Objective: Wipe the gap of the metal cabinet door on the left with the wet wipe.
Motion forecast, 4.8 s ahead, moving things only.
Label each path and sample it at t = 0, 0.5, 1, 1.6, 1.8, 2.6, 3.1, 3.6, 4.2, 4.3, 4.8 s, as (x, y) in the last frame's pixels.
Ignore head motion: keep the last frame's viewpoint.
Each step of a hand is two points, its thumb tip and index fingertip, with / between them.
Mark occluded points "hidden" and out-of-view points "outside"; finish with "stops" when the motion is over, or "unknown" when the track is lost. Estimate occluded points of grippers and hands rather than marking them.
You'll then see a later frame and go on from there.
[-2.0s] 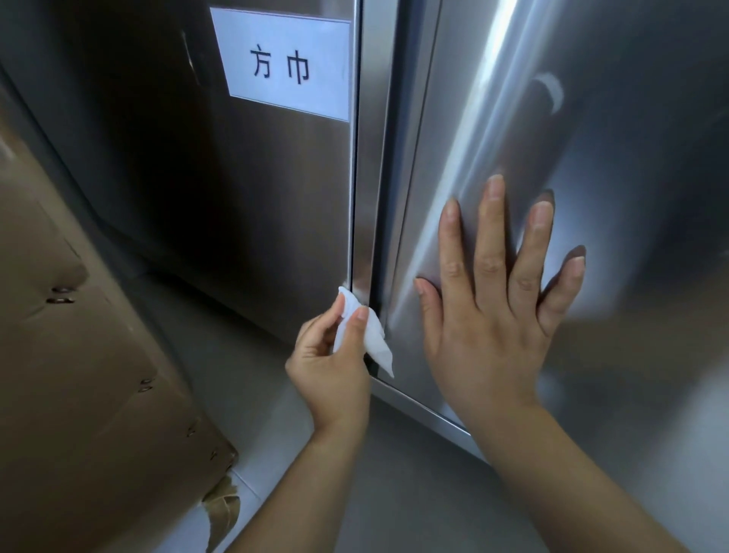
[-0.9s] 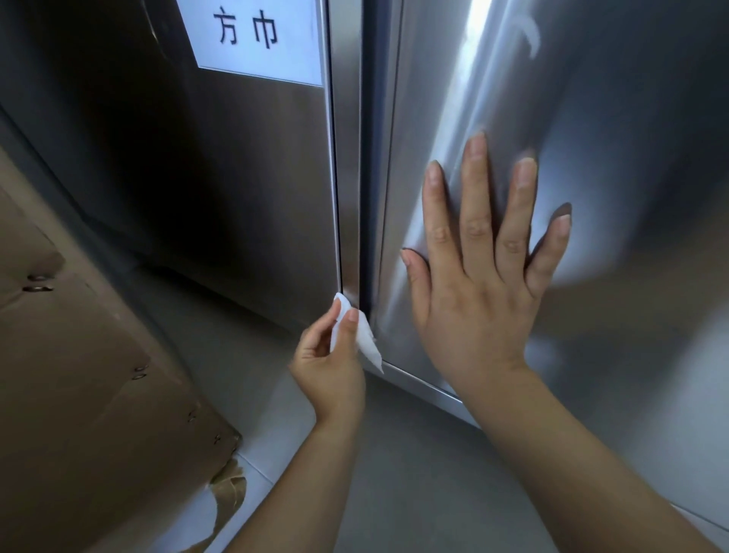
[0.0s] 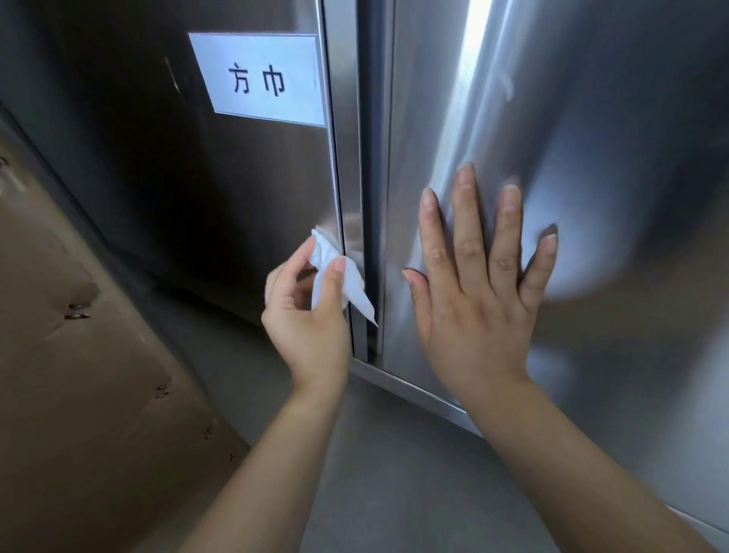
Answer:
white wet wipe: (342, 276) (354, 255) (367, 361) (355, 333) (361, 358) (355, 335) (342, 313) (350, 363) outside hidden hidden
left hand: (334, 259)/(313, 237) (356, 245)/(330, 210) (362, 346)/(349, 334) (346, 322)/(331, 313) (352, 350)/(339, 342) (345, 323)/(331, 315) (334, 303)/(317, 291) (344, 348)/(333, 335) outside/(15, 72) unknown

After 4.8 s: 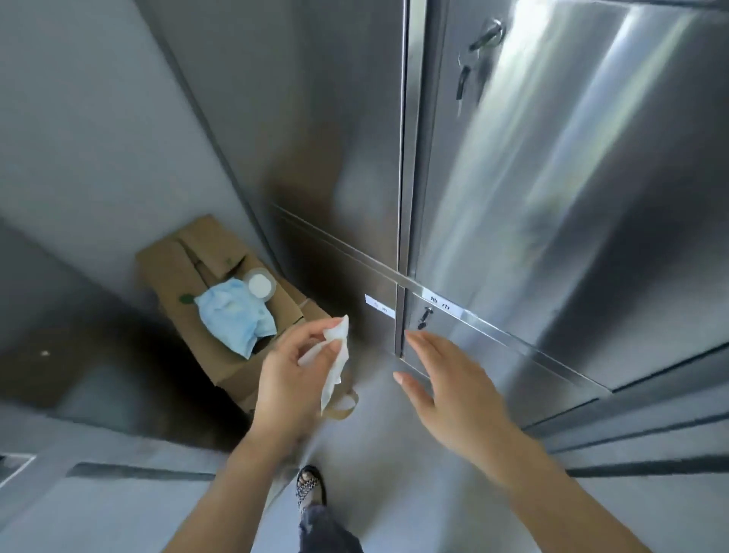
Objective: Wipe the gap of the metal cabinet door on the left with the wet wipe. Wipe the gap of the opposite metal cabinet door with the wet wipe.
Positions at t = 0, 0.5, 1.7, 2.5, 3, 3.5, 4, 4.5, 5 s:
white wet wipe: (333, 357) outside hidden hidden hidden hidden hidden hidden hidden
left hand: (337, 340)/(342, 325) (36, 548)/outside unknown
right hand: (401, 370)/(409, 343) outside/(154, 426) unknown

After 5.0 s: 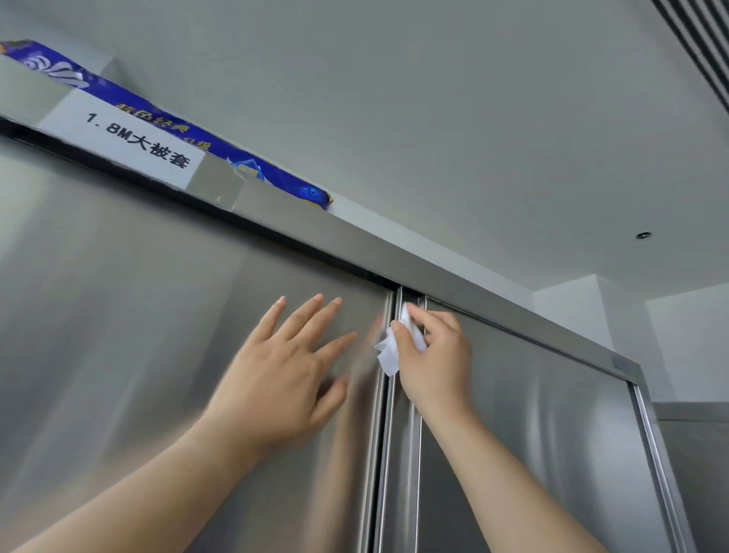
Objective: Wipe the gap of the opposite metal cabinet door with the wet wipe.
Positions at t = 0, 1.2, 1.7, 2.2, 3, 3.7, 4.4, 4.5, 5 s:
white wet wipe: (399, 342) (398, 329) (396, 329) (396, 324) (397, 325) (396, 323) (395, 342) (395, 334) (392, 364)
left hand: (334, 382)/(335, 347) (338, 380)/(349, 339) (337, 380)/(347, 339) (336, 382)/(339, 351) (334, 381)/(341, 347) (336, 380)/(339, 351) (336, 380)/(339, 351) (336, 381)/(343, 349) (337, 381)/(337, 350)
right hand: (397, 323)/(403, 303) (394, 319)/(406, 302) (393, 317)/(397, 304) (397, 311)/(404, 295) (398, 303)/(404, 295) (401, 305)/(406, 292) (397, 323)/(401, 310) (397, 314)/(403, 302) (393, 344)/(398, 329)

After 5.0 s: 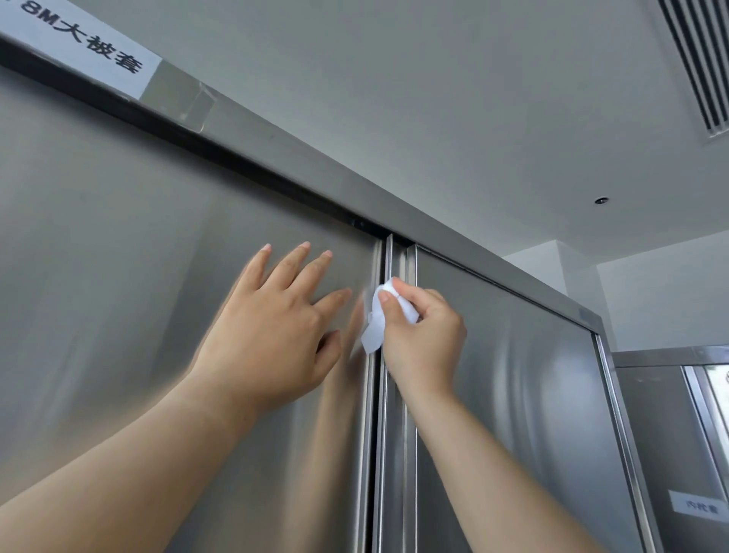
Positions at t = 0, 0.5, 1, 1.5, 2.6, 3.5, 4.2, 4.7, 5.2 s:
white wet wipe: (385, 314) (384, 342) (384, 387) (379, 386) (379, 439) (377, 470) (376, 541) outside outside
left hand: (330, 329)/(326, 301) (331, 332)/(325, 302) (317, 392)/(315, 343) (318, 386)/(315, 340) (302, 434)/(308, 380) (300, 436)/(310, 387) (284, 548)/(300, 466) outside/(288, 490) outside/(287, 484)
right hand: (386, 292)/(390, 277) (383, 321)/(388, 305) (380, 369)/(386, 347) (382, 363)/(385, 346) (378, 415)/(386, 392) (376, 446)/(383, 425) (376, 516)/(380, 484) outside/(378, 551) outside

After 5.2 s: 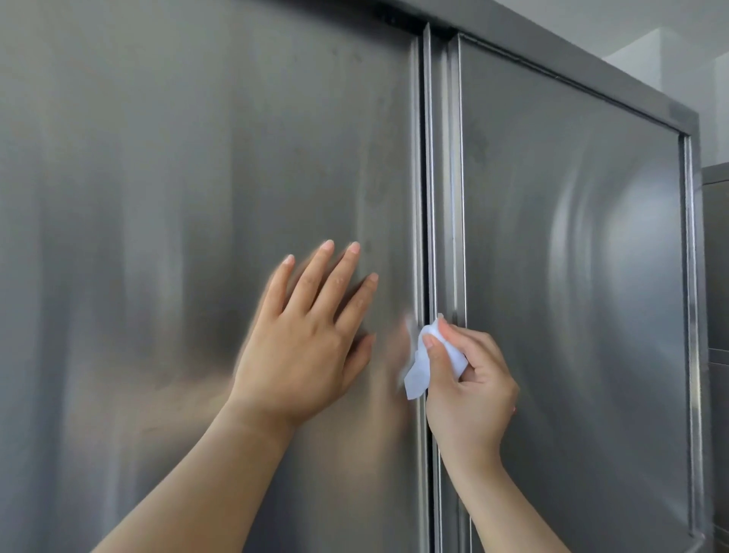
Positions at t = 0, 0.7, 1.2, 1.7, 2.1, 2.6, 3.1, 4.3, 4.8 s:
white wet wipe: (431, 357) (429, 405) (429, 422) (433, 427) (433, 417) (434, 419) (433, 476) (436, 519) (438, 517)
left hand: (359, 327)/(356, 273) (366, 346)/(357, 288) (353, 402)/(351, 339) (355, 404)/(353, 341) (354, 404)/(353, 343) (354, 403)/(352, 343) (370, 443)/(368, 371) (380, 485)/(384, 423) (375, 487)/(387, 428)
right hand: (432, 338)/(436, 321) (434, 388)/(436, 369) (436, 403)/(435, 388) (437, 411)/(443, 392) (434, 399)/(444, 379) (436, 401)/(444, 382) (436, 455)/(436, 440) (436, 497)/(445, 479) (440, 495)/(448, 480)

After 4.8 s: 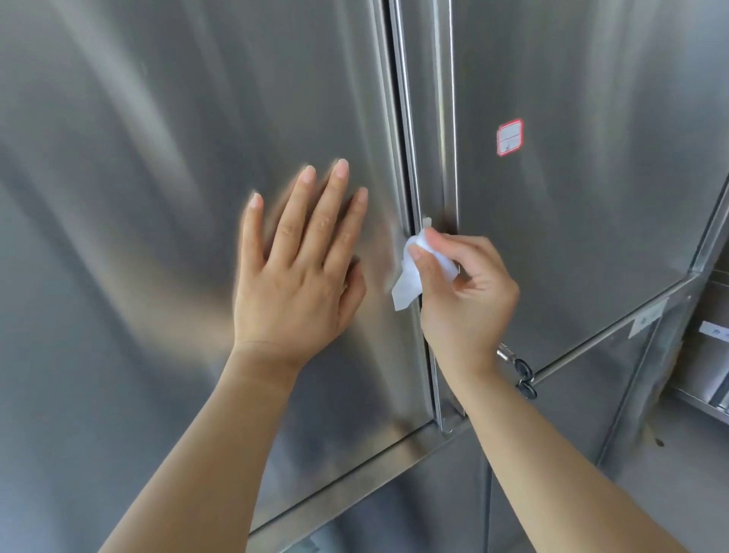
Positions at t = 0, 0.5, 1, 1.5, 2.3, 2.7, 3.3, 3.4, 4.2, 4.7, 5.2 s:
white wet wipe: (419, 268) (428, 327) (426, 349) (429, 366) (430, 394) (430, 398) (431, 370) (431, 374) (437, 431) (435, 437) (562, 506)
left hand: (347, 250)/(349, 183) (367, 320)/(368, 275) (366, 325)/(368, 281) (369, 322)/(371, 276) (368, 323)/(372, 279) (369, 325)/(371, 281) (392, 364)/(400, 310) (382, 364)/(394, 316) (383, 361)/(397, 316) (380, 360)/(396, 317) (384, 370)/(397, 316)
right hand: (422, 248)/(429, 230) (430, 306)/(435, 292) (424, 330)/(431, 319) (429, 351)/(433, 343) (430, 380)/(438, 370) (432, 387)/(439, 378) (430, 354)/(436, 338) (430, 359)/(436, 341) (437, 418)/(440, 409) (438, 425)/(440, 414) (559, 483)/(565, 469)

